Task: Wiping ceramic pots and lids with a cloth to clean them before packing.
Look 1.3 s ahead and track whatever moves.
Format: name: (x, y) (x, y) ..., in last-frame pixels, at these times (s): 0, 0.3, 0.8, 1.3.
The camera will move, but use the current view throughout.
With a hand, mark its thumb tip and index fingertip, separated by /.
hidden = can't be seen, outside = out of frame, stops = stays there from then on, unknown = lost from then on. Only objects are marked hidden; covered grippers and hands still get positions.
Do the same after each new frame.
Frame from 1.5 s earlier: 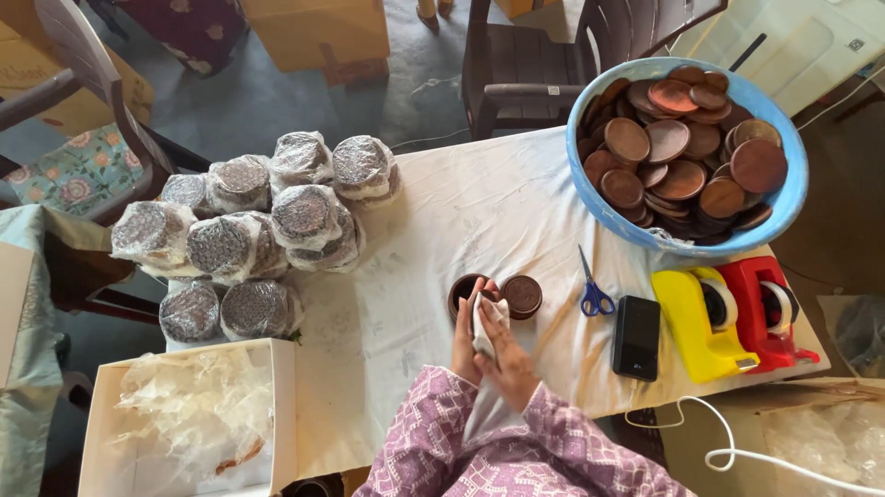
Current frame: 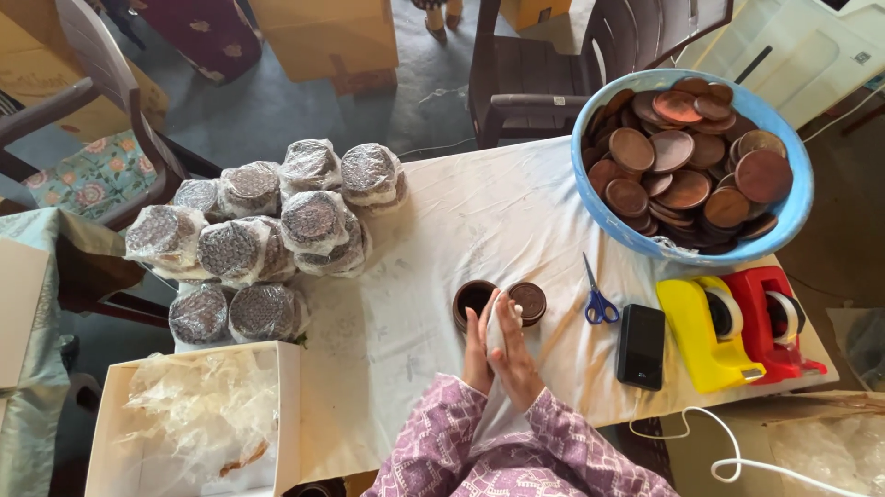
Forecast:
white cloth: (499, 324) (511, 311) (527, 341) (505, 324)
left hand: (469, 310)/(499, 290) (527, 340)/(507, 294) (507, 315)/(482, 280) (488, 312)/(500, 286)
right hand: (494, 350)/(501, 302) (532, 311)/(514, 298) (525, 319)/(511, 314) (502, 342)/(508, 301)

